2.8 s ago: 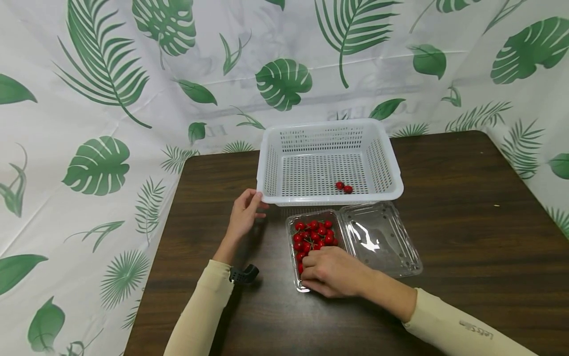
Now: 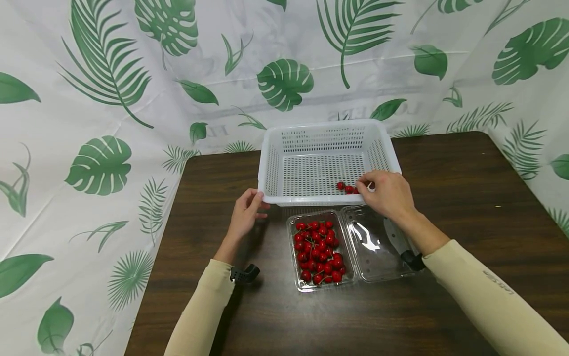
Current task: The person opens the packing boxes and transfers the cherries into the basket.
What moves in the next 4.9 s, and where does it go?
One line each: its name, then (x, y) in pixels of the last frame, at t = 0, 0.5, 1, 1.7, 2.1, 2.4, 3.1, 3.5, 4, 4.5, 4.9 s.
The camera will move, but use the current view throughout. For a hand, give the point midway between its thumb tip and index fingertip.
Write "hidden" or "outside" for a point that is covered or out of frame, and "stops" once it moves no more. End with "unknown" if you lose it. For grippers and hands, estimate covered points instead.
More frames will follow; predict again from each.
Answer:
pair of dark and bright red cherries: hidden hidden hidden hidden hidden hidden hidden (315, 236) (316, 231) (330, 201) (338, 185)
right hand: (362, 184) (354, 189) (321, 235) (318, 245) (317, 242) (316, 242) (316, 246) (318, 247) (319, 233) (333, 204) (342, 188)

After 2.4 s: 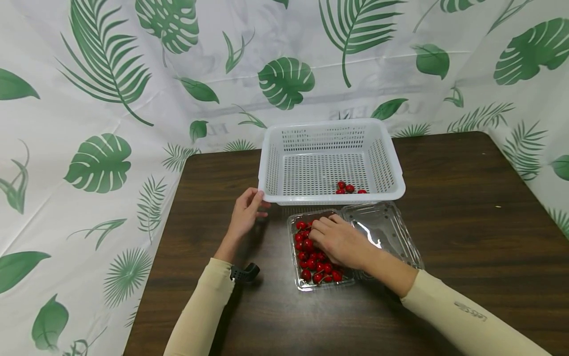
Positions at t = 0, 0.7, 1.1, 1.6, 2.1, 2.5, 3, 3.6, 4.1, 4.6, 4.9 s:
pair of dark and bright red cherries: hidden hidden (316, 235) (317, 231) (331, 200) (339, 184) (342, 183) (341, 186) stops
right hand: (316, 241) (317, 245) (318, 246) (319, 232) (334, 204) (343, 187) (349, 183) (351, 185) (352, 183) (351, 183) (341, 191)

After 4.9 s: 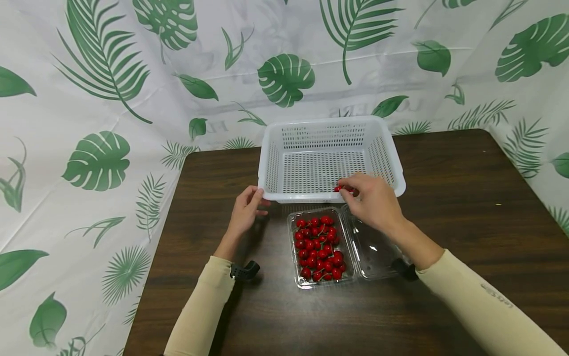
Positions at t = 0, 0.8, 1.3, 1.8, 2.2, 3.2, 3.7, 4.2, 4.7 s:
small bunch of red cherries: hidden hidden hidden hidden (319, 239) (319, 236) (320, 233) (329, 208) (350, 184)
right hand: (342, 189) (324, 234) (325, 233) (324, 234) (321, 233) (318, 229) (319, 222) (332, 198) (356, 175)

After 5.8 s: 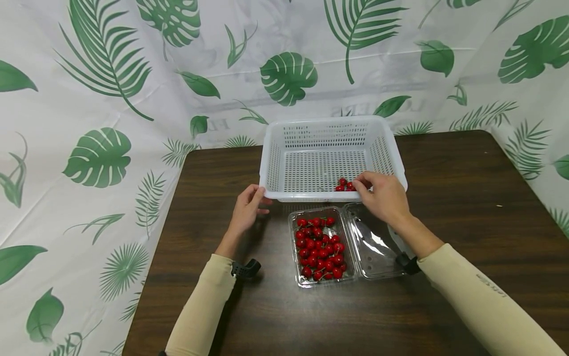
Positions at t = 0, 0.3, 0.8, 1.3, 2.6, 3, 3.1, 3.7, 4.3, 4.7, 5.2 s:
red cherry with stem: hidden hidden hidden hidden hidden hidden hidden (321, 246) (318, 237) (324, 210) (337, 186)
right hand: (358, 184) (358, 184) (357, 185) (353, 189) (334, 255) (332, 255) (331, 255) (331, 254) (330, 241) (334, 213) (350, 189)

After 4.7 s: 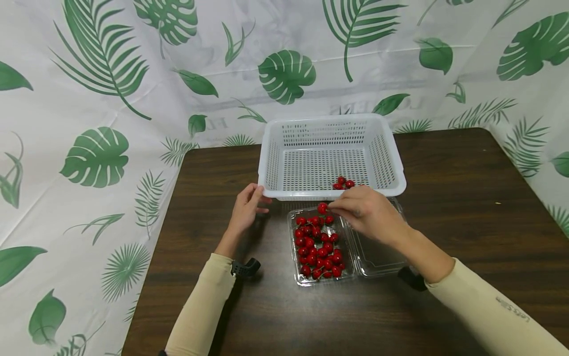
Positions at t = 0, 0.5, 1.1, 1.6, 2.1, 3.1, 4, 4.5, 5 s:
red cherry with stem: (323, 209) (336, 184) (343, 183) (343, 186) (342, 187) (334, 185) stops
right hand: (333, 211) (349, 188) (353, 184) (351, 186) (351, 188) (352, 189) (324, 216) (316, 231) (315, 239)

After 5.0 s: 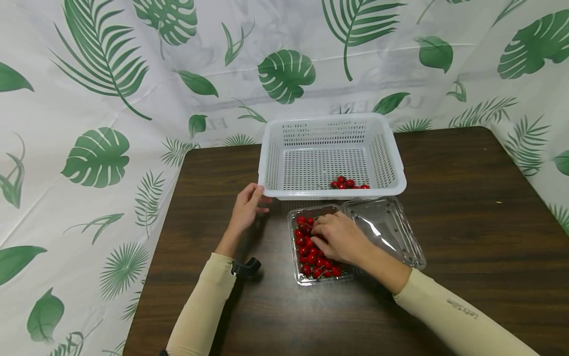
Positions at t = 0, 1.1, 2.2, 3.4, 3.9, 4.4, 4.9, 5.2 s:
red cherry with stem: hidden (310, 242) (331, 210) (344, 186) stops
right hand: (315, 239) (316, 242) (333, 203) (351, 183) (352, 185) (353, 186) (353, 188) (343, 197)

